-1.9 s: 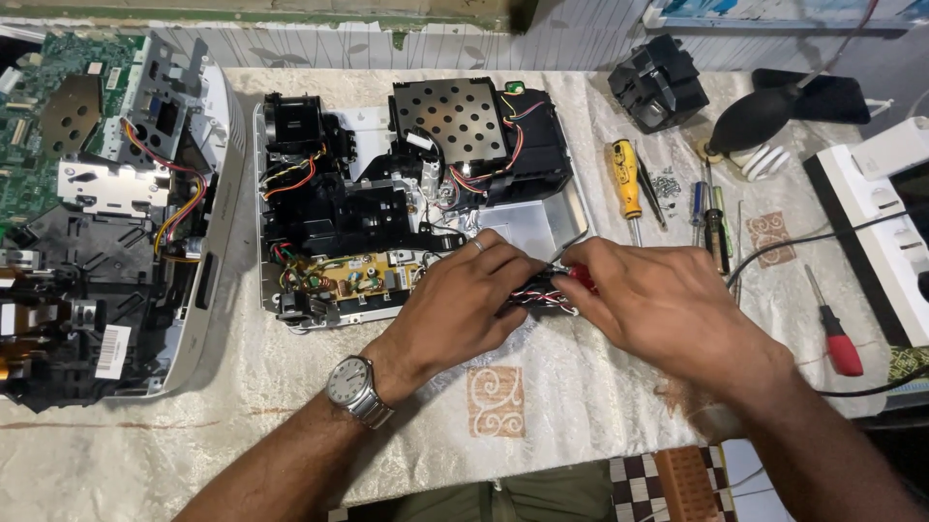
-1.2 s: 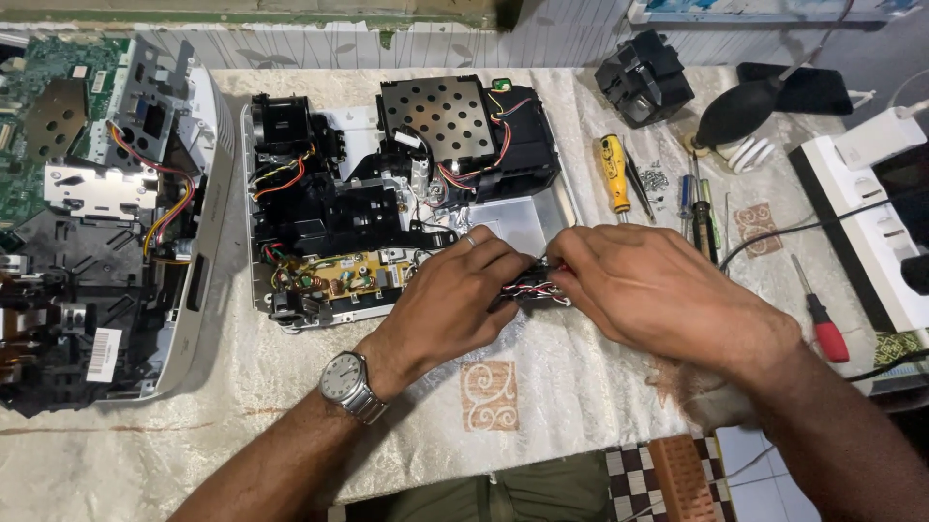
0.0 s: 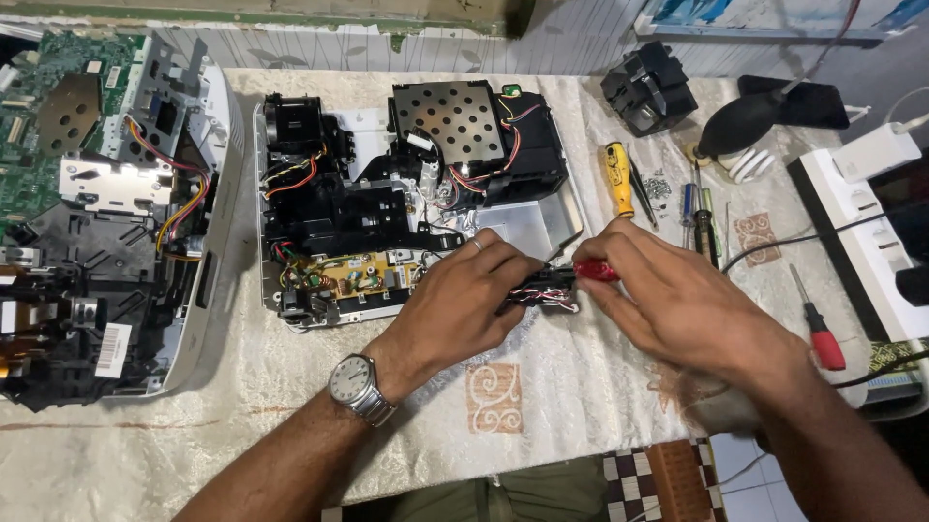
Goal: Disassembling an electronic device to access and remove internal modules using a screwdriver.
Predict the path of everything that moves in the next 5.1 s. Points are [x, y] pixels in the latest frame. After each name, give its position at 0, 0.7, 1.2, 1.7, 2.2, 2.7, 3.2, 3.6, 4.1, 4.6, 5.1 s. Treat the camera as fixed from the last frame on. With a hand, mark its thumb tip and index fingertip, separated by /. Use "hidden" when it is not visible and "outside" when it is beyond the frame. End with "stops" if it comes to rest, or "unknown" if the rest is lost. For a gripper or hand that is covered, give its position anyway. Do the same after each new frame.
stubby screwdriver with translucent red handle: [591, 270] [595, 274] [594, 279] [580, 281] [584, 274] [576, 272] [575, 271] [575, 271] [575, 270] [578, 283] [575, 288]
left hand: [523, 311]/[537, 263] [522, 308]/[538, 264] [525, 309]/[540, 259] [527, 309]/[536, 263] [523, 313]/[537, 268] [528, 315]/[534, 268] [528, 314]/[531, 272] stops
right hand: [586, 288]/[585, 265] [601, 298]/[588, 263] [599, 299]/[582, 268] [580, 305]/[566, 269] [575, 288]/[572, 262] [572, 289]/[589, 286] [580, 292]/[592, 295] [554, 307]/[553, 258] [573, 285]/[581, 265] [567, 287]/[588, 281] [582, 291]/[593, 290]

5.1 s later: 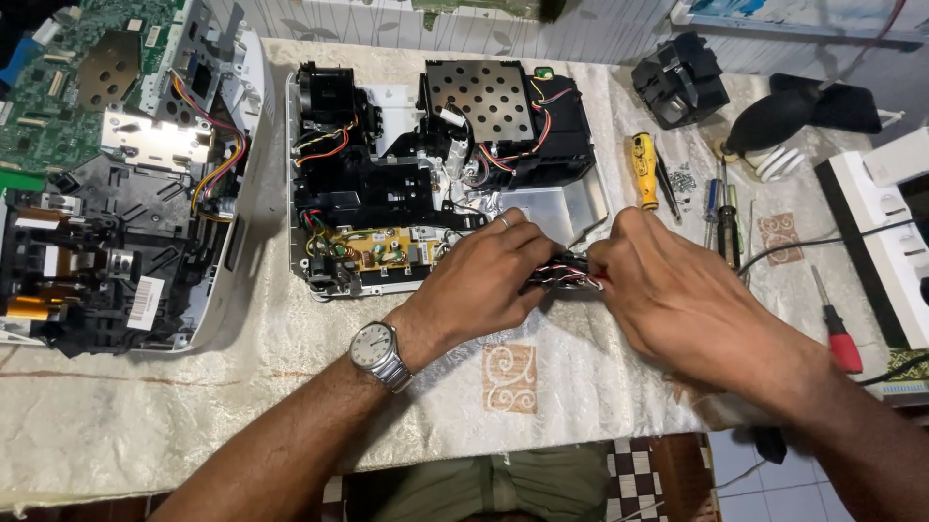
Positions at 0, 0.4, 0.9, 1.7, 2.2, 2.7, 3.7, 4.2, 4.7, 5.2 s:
stubby screwdriver with translucent red handle: [599, 271] [604, 260] [612, 262] [630, 259] [724, 229] [704, 247] [712, 240] stops
left hand: [546, 294]/[552, 261] [545, 296]/[558, 253] [547, 298]/[562, 247] [546, 293]/[562, 253] [545, 294]/[564, 251] [546, 290]/[564, 261] [539, 288]/[555, 261] [540, 293]/[569, 250] [537, 291]/[560, 250] [533, 294]/[541, 262]
right hand: [607, 274]/[618, 274] [601, 266]/[625, 263] [605, 271]/[619, 262] [600, 270]/[618, 245] [692, 248]/[711, 224] [685, 264]/[694, 251] [621, 250]/[613, 256] [707, 210]/[706, 222] [654, 237]/[646, 227] [588, 267]/[569, 257]

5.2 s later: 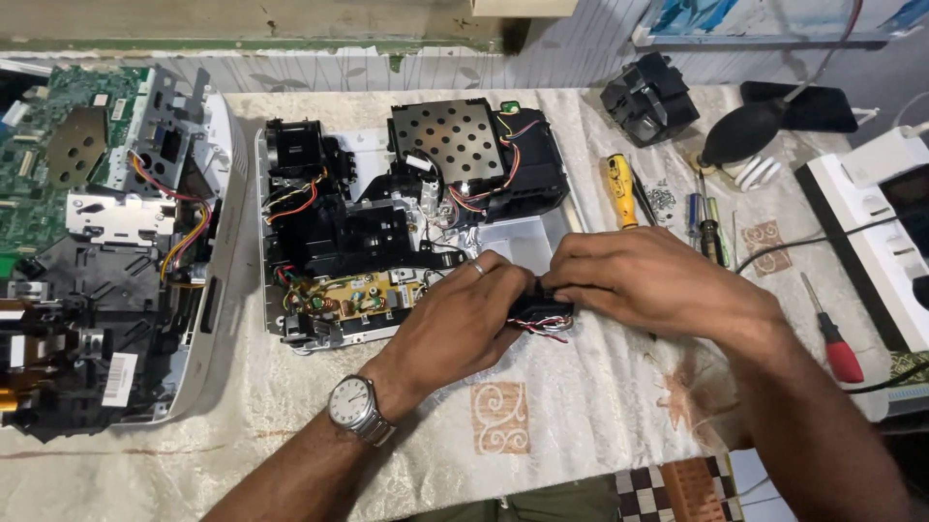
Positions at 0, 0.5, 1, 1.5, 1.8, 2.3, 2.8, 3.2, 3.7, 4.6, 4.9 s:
left hand: [515, 328]/[519, 297] [518, 327]/[523, 289] [501, 326]/[520, 303] [508, 319]/[521, 302] [516, 330]/[522, 305] [515, 295]/[522, 301] [518, 303]/[514, 321] [492, 309]/[512, 315] [493, 317]/[527, 312] [495, 324]/[536, 314] [499, 317]/[531, 301]
right hand: [567, 298]/[548, 289] [595, 294]/[536, 277] [603, 298]/[536, 292] [602, 279]/[536, 288] [606, 287]/[544, 292] [581, 283]/[561, 265] [550, 292]/[521, 272] [548, 295]/[527, 274] [551, 299]/[539, 303] [548, 312]/[539, 311] [554, 301]/[545, 308]

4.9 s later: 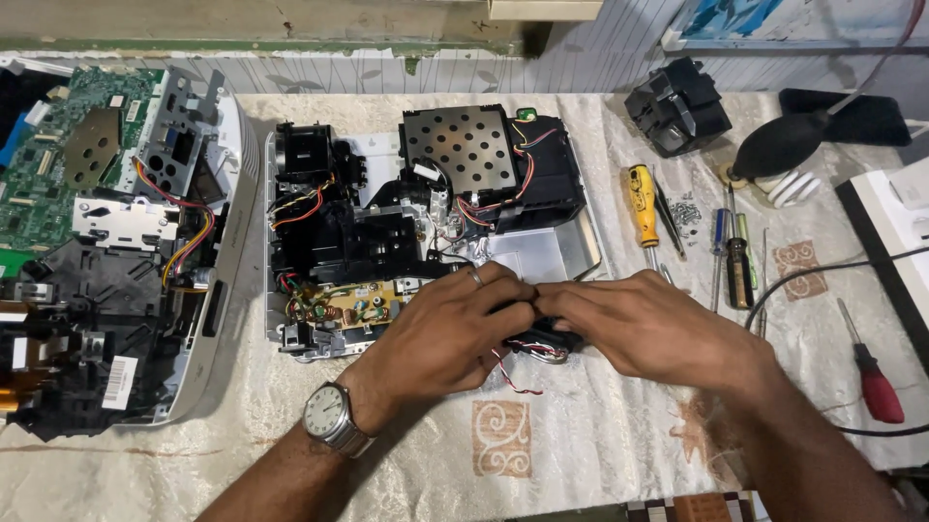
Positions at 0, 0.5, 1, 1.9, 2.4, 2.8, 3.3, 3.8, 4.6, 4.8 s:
left hand: [505, 336]/[539, 322] [506, 339]/[533, 322] [499, 336]/[521, 323] [508, 334]/[523, 331] [508, 336]/[521, 332] [520, 335]/[524, 340] [511, 344]/[533, 345] [522, 339]/[533, 346] [516, 339]/[528, 345] [531, 342]/[530, 345]
right hand: [563, 322]/[554, 328] [576, 308]/[558, 315] [572, 316]/[543, 302] [584, 330]/[546, 319] [566, 313]/[546, 310] [565, 325]/[550, 313] [566, 342]/[549, 327] [570, 325]/[557, 317] [568, 336]/[569, 315] [566, 341]/[559, 315]

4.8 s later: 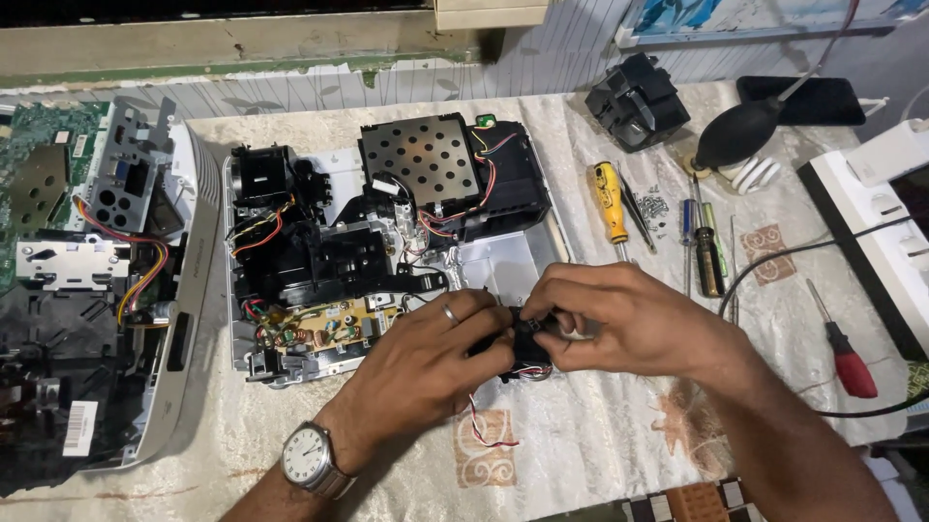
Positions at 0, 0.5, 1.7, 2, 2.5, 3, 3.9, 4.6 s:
round speaker on black plastic bracket: [527, 347] [534, 348] [491, 302] [501, 273] [517, 240] [508, 255] [531, 280] [538, 283]
small silver and black blower fan: hidden hidden [459, 359] [462, 347] [495, 414] stops
left hand: [501, 349]/[500, 353] [513, 355]/[509, 365] [490, 311]/[469, 303] [419, 262]/[465, 267] [471, 298]/[463, 261] [459, 290]/[443, 254] [477, 315]/[454, 265] [470, 311]/[457, 262]
right hand: [537, 345]/[528, 319] [538, 337]/[529, 312] [544, 316]/[521, 263] [557, 277]/[533, 252] [570, 247]/[549, 225] [552, 263]/[535, 218] [553, 275]/[542, 253] [540, 284]/[537, 266]

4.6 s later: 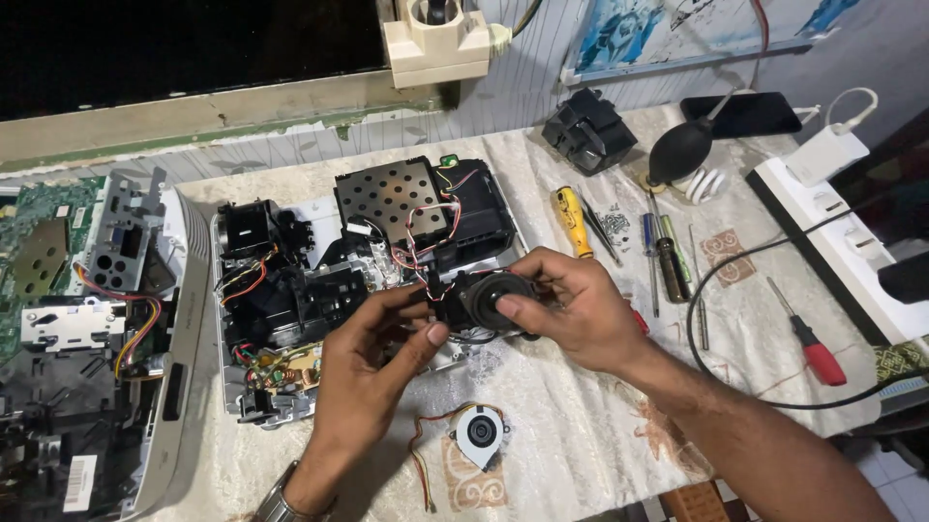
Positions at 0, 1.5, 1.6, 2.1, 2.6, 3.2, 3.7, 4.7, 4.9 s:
round speaker on black plastic bracket: [489, 302] [527, 140] [529, 138] [538, 147] [539, 151] [531, 153] stops
small silver and black blower fan: [480, 434] [480, 434] [480, 434] [480, 434] [480, 434] [476, 436] [468, 299] [475, 311] [478, 313]
left hand: [440, 334]/[427, 291] [450, 361]/[460, 344] [452, 362]/[462, 346] [452, 359]/[464, 343] [452, 358]/[460, 346] [402, 331]/[411, 324] [426, 341]/[409, 291] [428, 333]/[441, 288] [432, 333]/[442, 285]
right hand: [503, 304]/[501, 288] [530, 141]/[549, 139] [535, 143]/[552, 139] [544, 151]/[573, 136] [555, 136]/[578, 136] [490, 460]/[455, 423] [468, 328]/[472, 273] [469, 329]/[476, 315] [469, 332]/[484, 319]

